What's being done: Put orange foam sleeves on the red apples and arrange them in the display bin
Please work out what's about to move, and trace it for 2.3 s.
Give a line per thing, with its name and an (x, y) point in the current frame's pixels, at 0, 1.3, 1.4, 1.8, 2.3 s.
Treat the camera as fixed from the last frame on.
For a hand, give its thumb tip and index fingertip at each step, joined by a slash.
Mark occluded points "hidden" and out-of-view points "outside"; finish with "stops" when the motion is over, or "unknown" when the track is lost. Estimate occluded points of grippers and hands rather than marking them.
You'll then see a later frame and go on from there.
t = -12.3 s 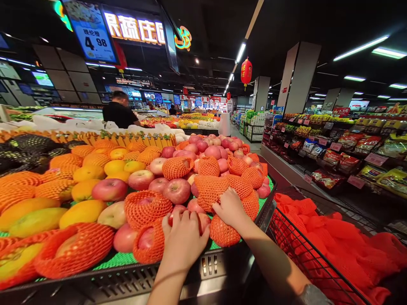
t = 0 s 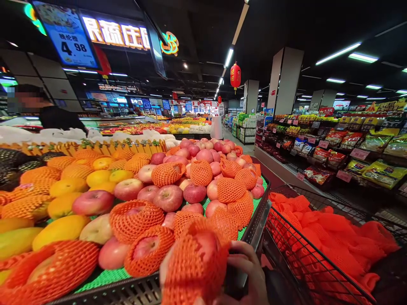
large red apple: (198, 263) (201, 202) (201, 202) (198, 203) (198, 204)
orange foam sleeve: (193, 269) (206, 198) (206, 198) (200, 197) (196, 201)
dark red apple: (195, 193) (195, 193) (195, 193) (195, 193) (169, 194)
right hand: (216, 299)/(230, 262) (226, 197)/(229, 181) (226, 197)/(229, 181) (195, 217)/(196, 187) (188, 203)/(195, 189)

